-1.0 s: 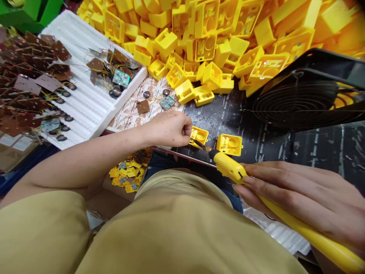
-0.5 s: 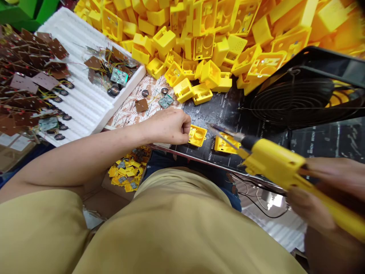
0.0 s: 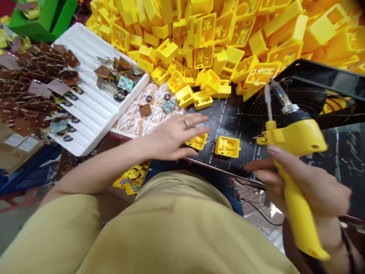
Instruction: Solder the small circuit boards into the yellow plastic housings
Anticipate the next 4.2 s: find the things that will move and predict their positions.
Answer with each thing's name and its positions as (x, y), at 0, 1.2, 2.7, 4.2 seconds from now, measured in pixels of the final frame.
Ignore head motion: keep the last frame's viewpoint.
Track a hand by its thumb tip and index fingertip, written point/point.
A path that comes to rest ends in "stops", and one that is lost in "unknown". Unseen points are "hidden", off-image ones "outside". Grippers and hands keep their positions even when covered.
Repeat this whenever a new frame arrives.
yellow soldering gun: hidden (237, 127) (223, 125) (272, 180)
yellow plastic housing: (227, 146) (208, 142) (201, 140) (205, 139)
small circuit board with wires: (168, 107) (168, 107) (175, 145) hidden
left hand: (196, 147)/(205, 131) (168, 112)/(175, 110) (184, 137)/(177, 137) (196, 131)/(190, 133)

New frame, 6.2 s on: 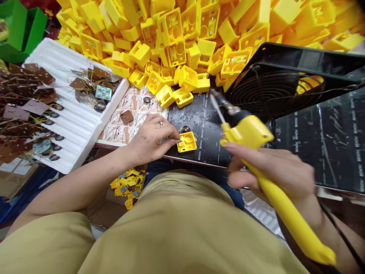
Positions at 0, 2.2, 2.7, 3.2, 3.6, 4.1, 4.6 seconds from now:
yellow soldering gun: (255, 156) (272, 150) (258, 142) (248, 137) (198, 125) (218, 126) (217, 129)
yellow plastic housing: (186, 142) (184, 140) (125, 179) hidden hidden hidden hidden
yellow plastic housing: (165, 96) (165, 96) (165, 96) (184, 133) (183, 138) (196, 138) (196, 141)
yellow plastic housing: (155, 82) (155, 82) (155, 82) (155, 82) (156, 81) (177, 124) (182, 131)
small circuit board with wires: hidden (160, 142) (109, 189) hidden hidden hidden hidden
left hand: (177, 138)/(175, 141) (165, 125)/(174, 114) (153, 163)/(166, 143) (176, 129)/(181, 122) (161, 89)/(158, 75) (178, 122)/(179, 111) (181, 142)/(183, 124)
right hand: (226, 172)/(228, 149) (262, 170)/(296, 134) unknown

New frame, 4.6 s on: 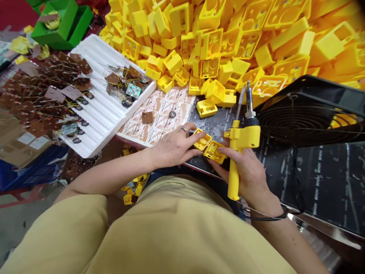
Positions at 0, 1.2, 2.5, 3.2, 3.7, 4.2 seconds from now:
yellow soldering gun: (240, 145) (232, 141) (244, 180) (275, 169) (304, 158) (304, 160)
small circuit board with wires: (147, 117) (162, 138) hidden hidden (174, 141) hidden
left hand: (198, 149)/(203, 132) (168, 142)/(174, 133) (189, 134)/(188, 136) (191, 132)/(185, 138) (175, 144)/(175, 133) (184, 143)/(183, 146)
right hand: (212, 158)/(217, 148) (205, 163)/(211, 146) (233, 184)/(240, 181) unknown

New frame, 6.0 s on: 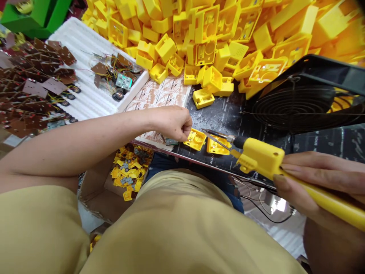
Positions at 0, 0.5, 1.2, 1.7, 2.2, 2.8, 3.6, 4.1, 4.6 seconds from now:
yellow soldering gun: (277, 169) (295, 159) (239, 134) (238, 132) (238, 134) (237, 135) (234, 134) (250, 156) (270, 184)
yellow plastic housing: (218, 145) (218, 145) (212, 142) (210, 141) (211, 140) (210, 141) (203, 144) stops
small circuit board with wires: (124, 81) (124, 81) (122, 80) (107, 4) (177, 93) (168, 100) (157, 108) stops
left hand: (180, 137)/(181, 141) (179, 136)/(183, 133) (138, 90)/(142, 90) outside/(100, 3) (172, 98)/(177, 98) (173, 104)/(160, 103) (181, 136)/(179, 132) (194, 135)/(192, 139) (193, 136)/(190, 139)
right hand: (261, 181)/(263, 173) (263, 169)/(301, 143) (215, 151)/(216, 140) (209, 148)/(215, 135) (210, 147)/(215, 136) (211, 149)/(214, 137) (203, 157)/(210, 138) unknown

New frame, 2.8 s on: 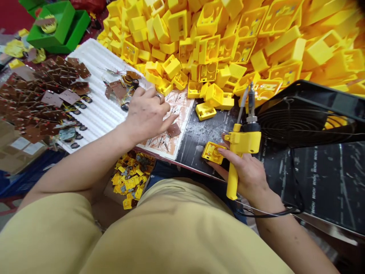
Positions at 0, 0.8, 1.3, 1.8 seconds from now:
yellow soldering gun: (240, 148) (237, 147) (252, 170) (272, 198)
small circuit board with wires: (174, 112) (163, 119) stops
left hand: (179, 116)/(166, 114) (185, 146)/(184, 142) (198, 146)/(196, 150) (196, 147)/(194, 149)
right hand: (214, 160)/(218, 149) (206, 167)/(214, 150) unknown

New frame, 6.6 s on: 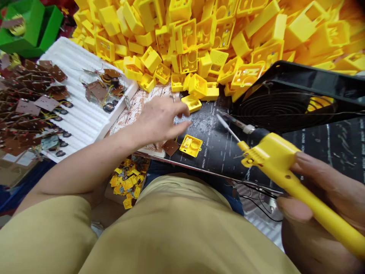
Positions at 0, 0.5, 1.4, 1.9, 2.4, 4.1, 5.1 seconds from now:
yellow soldering gun: hidden hidden (222, 93) (226, 120) (251, 173) (250, 164) (255, 166)
yellow plastic housing: (192, 104) (195, 122) (197, 120) (193, 132) stops
left hand: (190, 126)/(187, 120) (187, 124)/(192, 114) (163, 118)/(163, 119) (180, 129)/(182, 131) (180, 131)/(182, 133) (185, 125)/(185, 127) (185, 123)/(187, 124)

